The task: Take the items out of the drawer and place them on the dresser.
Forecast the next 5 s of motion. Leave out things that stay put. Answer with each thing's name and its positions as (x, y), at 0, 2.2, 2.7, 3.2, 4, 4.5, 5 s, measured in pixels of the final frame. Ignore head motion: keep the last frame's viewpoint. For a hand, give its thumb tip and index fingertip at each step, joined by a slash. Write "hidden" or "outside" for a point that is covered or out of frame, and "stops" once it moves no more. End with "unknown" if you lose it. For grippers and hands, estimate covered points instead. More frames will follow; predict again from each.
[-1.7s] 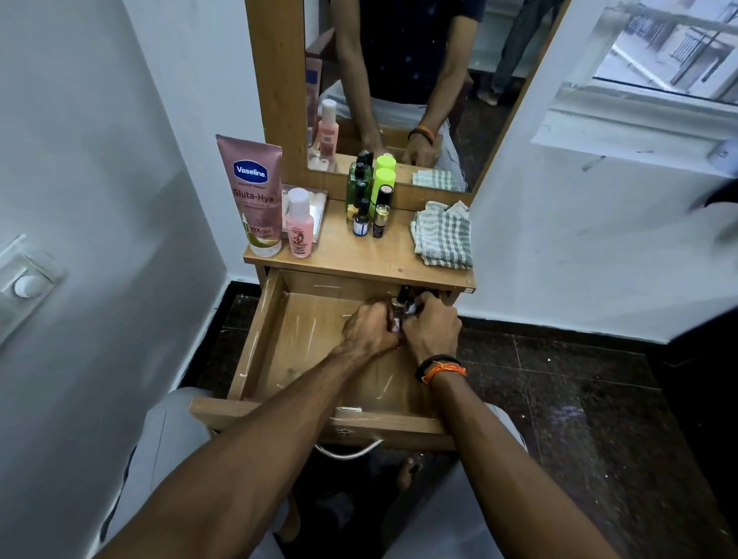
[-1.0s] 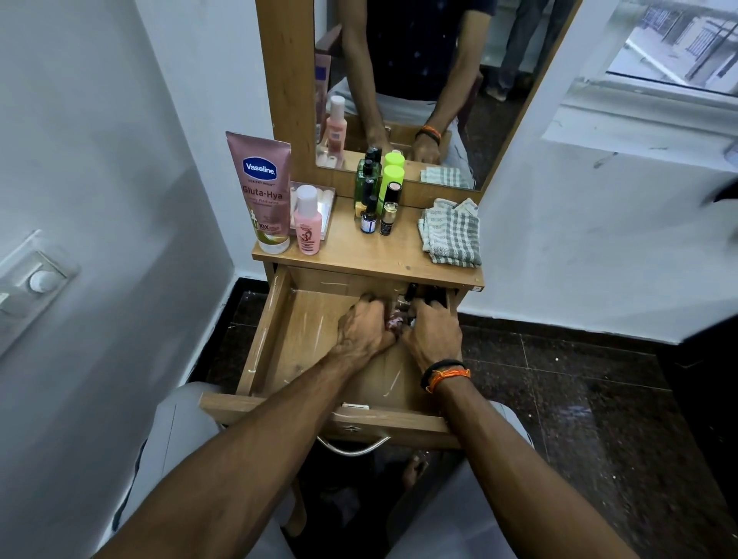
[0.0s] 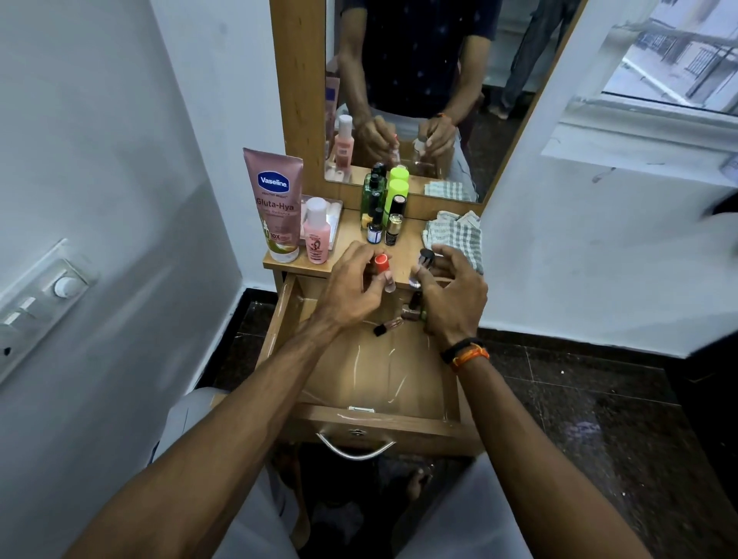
orange-capped nail polish bottle: (384, 270) hidden (377, 227) stops
grey nail polish bottle: (421, 266) (394, 233) stops
right hand: (415, 267)/(432, 247) (389, 248)/(403, 235) (386, 249)/(402, 234) (382, 247)/(403, 233) (384, 250)/(406, 234) (383, 246)/(404, 233) (415, 256)/(425, 245)

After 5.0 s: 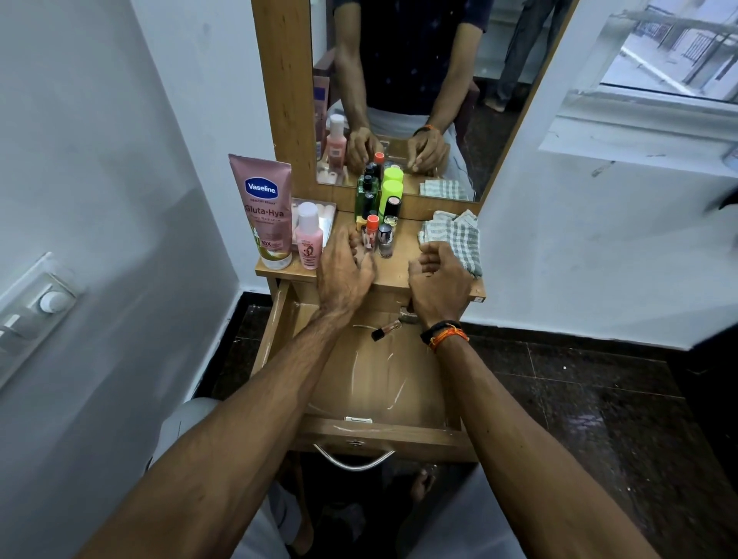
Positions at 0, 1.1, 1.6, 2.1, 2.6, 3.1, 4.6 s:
beige nail polish with black cap: hidden (408, 311) (411, 311) (414, 313) (387, 304) (370, 252) (370, 247)
brown nail polish with black cap: hidden (433, 314) (431, 313) (433, 318) (429, 315) (403, 256) (391, 251)
left hand: (367, 255)/(359, 241) (416, 314)/(407, 304) (407, 325)/(406, 309) (408, 324)/(409, 308) (391, 319)/(392, 301) (378, 268)/(368, 250) (361, 259)/(358, 244)
right hand: (412, 259)/(421, 248) (431, 321)/(435, 318) (430, 328)/(437, 317) (428, 328)/(434, 323) (421, 314)/(436, 309) (394, 259)/(404, 248) (386, 266)/(399, 251)

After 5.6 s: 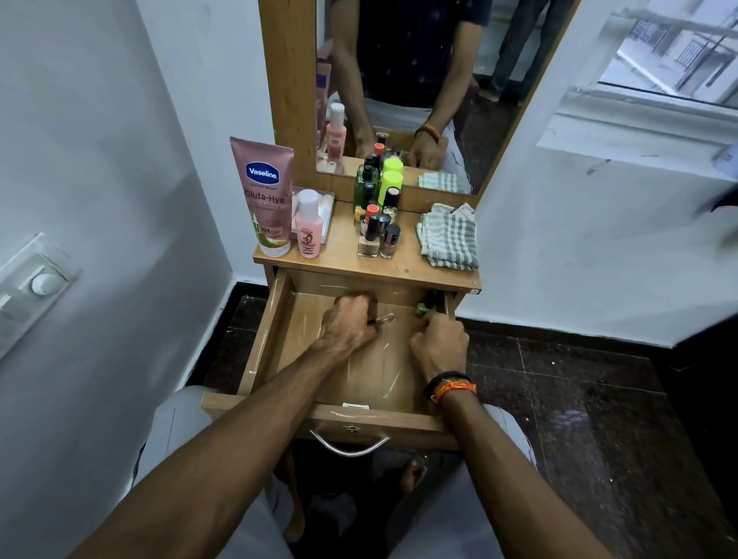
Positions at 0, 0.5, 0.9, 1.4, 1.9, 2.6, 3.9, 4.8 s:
slim peach bottle with black cap: (382, 319) (385, 319) (378, 311) (363, 305) (360, 284) (361, 254) (365, 248) (366, 248)
green nail polish with black cap: (426, 307) hidden hidden hidden (400, 305) (395, 254) stops
left hand: (377, 325)/(369, 313) (387, 320)/(373, 310) (378, 317)/(374, 314) (376, 311)/(369, 304) (379, 290)/(369, 280) (371, 260)/(362, 247) (366, 259)/(360, 245) (352, 312)/(348, 302)
right hand: (427, 331)/(423, 330) (417, 315)/(412, 310) (418, 313)/(417, 317) (429, 331)/(427, 339) (393, 304)/(394, 292) (391, 269)/(404, 239) (390, 270)/(399, 249) (386, 316)/(388, 306)

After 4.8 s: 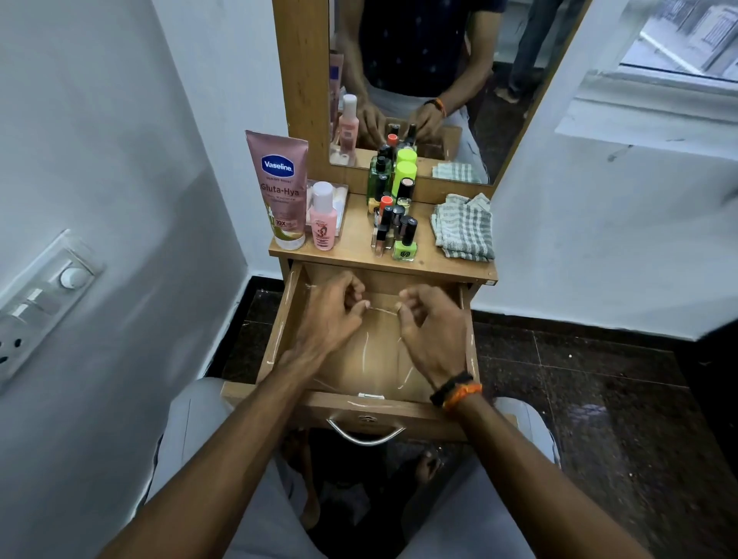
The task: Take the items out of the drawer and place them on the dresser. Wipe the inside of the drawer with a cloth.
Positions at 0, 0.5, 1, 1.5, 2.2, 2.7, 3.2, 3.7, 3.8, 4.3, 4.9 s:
green and white checked cloth: (464, 226) (464, 226) (464, 226) (460, 219) (390, 315) (387, 324) (332, 312) (314, 309) (311, 312) (311, 318) (298, 369)
left hand: (367, 304)/(363, 294) (339, 334)/(340, 318) (334, 353)/(329, 322) (332, 355)/(327, 326) (333, 348)/(328, 324) (290, 337)/(286, 323) (252, 366)/(250, 336) (256, 356)/(261, 323) (258, 345)/(268, 320) (284, 335)/(278, 293) (277, 330)/(276, 306)
right hand: (401, 308)/(403, 298) (395, 325)/(396, 305) (410, 314)/(410, 299) (445, 239)/(465, 225) (398, 321)/(407, 300) (395, 337)/(397, 307) (354, 338)/(334, 312) (335, 327)/(314, 300) (330, 332)/(307, 305) (334, 336)/(312, 309) (329, 381)/(301, 376)

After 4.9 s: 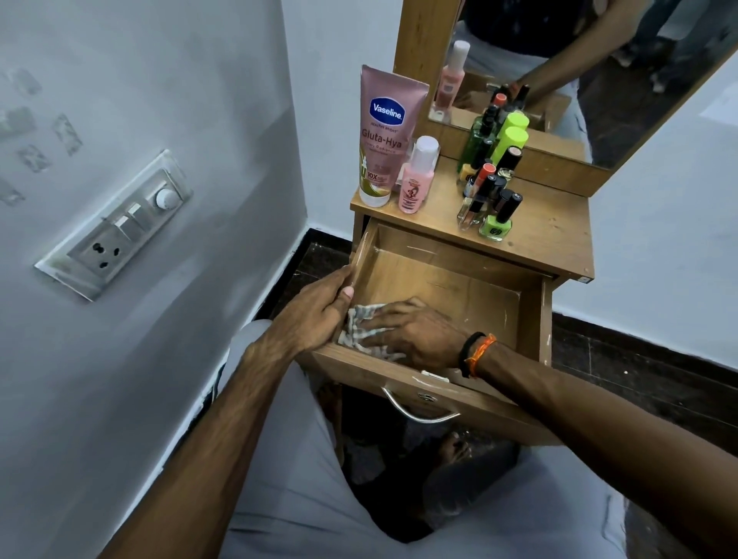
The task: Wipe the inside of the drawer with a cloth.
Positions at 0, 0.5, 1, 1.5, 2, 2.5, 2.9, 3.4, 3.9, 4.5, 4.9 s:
green and white checked cloth: (364, 328) (400, 272) (408, 251) (419, 260) (453, 272) (469, 283) (486, 286) (510, 297) (499, 293) (432, 308) (456, 341)
left hand: (352, 286)/(351, 262) (354, 285)/(351, 261) (351, 287)/(347, 267) (355, 288)/(350, 269) (353, 290)/(349, 270) (354, 286)/(350, 271) (354, 283)/(351, 271) (354, 285)/(348, 273) stops
right hand: (388, 347)/(361, 336) (425, 291)/(408, 274) (418, 273)/(404, 256) (441, 285)/(428, 262) (472, 292)/(463, 281) (476, 293)/(477, 268) (500, 309)/(498, 287) (471, 308)/(479, 311) (488, 306)/(506, 296) (447, 323)/(433, 299) (455, 361)/(467, 317)

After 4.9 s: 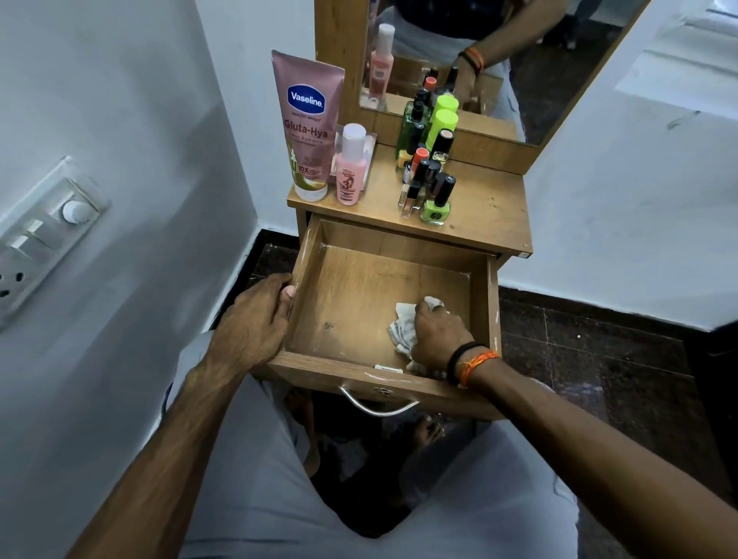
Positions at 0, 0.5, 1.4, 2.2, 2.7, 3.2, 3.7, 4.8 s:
green and white checked cloth: (409, 330) (319, 326) (349, 339) (420, 337) (481, 292) (471, 275) (480, 308) (470, 277)
left hand: (294, 285)/(290, 278) (294, 285)/(297, 276) (296, 295)/(291, 269) (289, 295)/(287, 273) (291, 296)/(293, 277) (290, 296)/(295, 279) (287, 296)/(292, 276) (279, 296)/(285, 275)
right hand: (412, 349)/(420, 304) (324, 338)/(309, 325) (368, 360)/(345, 345) (425, 343)/(426, 321) (484, 328)/(484, 305) (479, 288)/(480, 255) (484, 334)/(483, 283) (481, 296)/(482, 252)

